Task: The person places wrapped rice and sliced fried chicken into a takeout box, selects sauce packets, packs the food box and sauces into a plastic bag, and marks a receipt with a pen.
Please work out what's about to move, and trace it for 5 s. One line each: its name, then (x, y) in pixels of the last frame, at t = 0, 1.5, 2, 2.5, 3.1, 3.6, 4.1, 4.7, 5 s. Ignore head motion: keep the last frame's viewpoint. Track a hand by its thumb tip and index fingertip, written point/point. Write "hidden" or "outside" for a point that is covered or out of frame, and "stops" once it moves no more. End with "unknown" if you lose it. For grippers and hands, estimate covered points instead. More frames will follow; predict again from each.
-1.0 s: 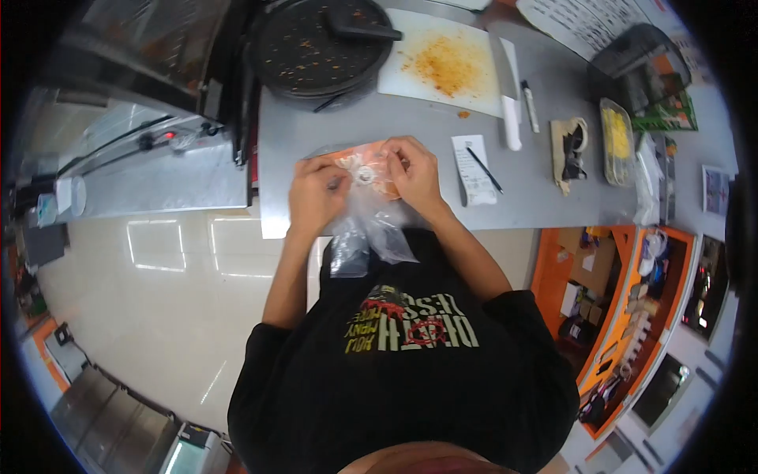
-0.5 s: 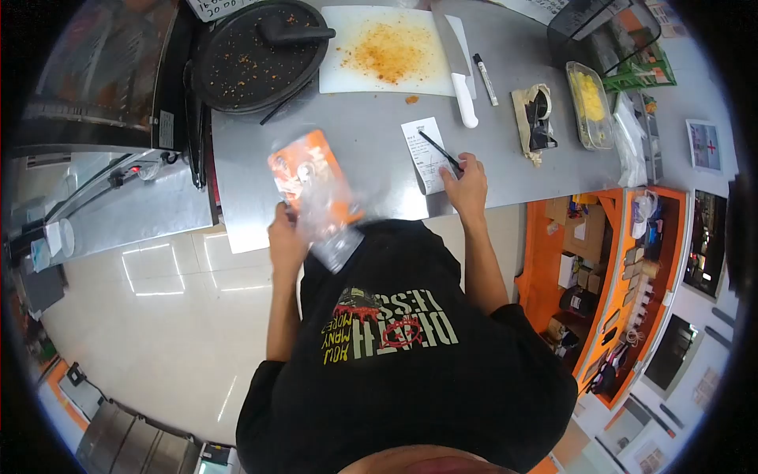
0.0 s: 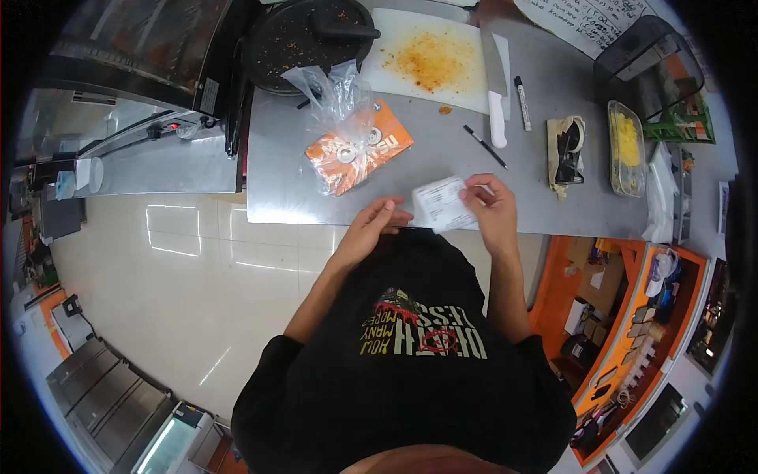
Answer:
white paper receipt: (444, 205) (337, 168) (348, 162) (346, 159) (348, 159) (339, 158) stops
left hand: (392, 205)/(400, 200) (327, 165)/(305, 142) (347, 169)/(334, 144) (344, 165)/(338, 141) (358, 170)/(345, 144) (354, 169)/(346, 143) (351, 169)/(344, 144) (332, 164)/(311, 143) (324, 160)/(305, 142)
right hand: (458, 196)/(464, 186) (368, 181)/(364, 177) (537, 157)/(544, 151) (580, 170)/(575, 170) (573, 190)/(574, 191) (384, 168)/(386, 164) (365, 165)/(384, 156) (577, 170)/(586, 171) (577, 171)/(575, 171)

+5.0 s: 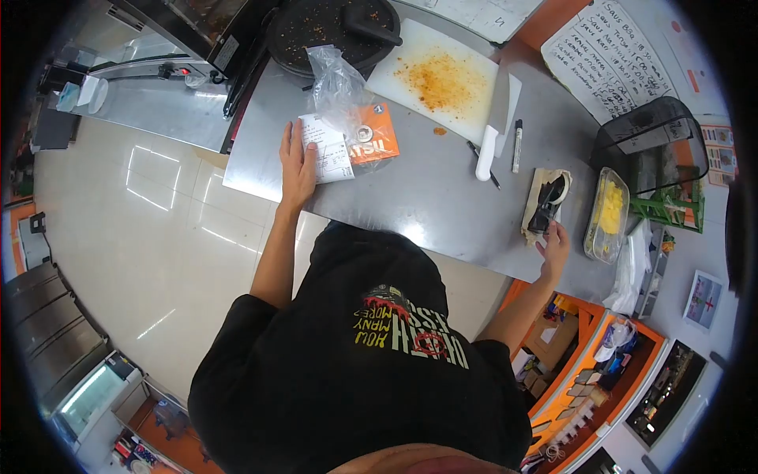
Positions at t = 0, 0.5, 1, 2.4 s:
right hand: (553, 222)/(551, 222) (546, 238)/(542, 238) (495, 196)/(496, 194) (368, 140)/(388, 127)

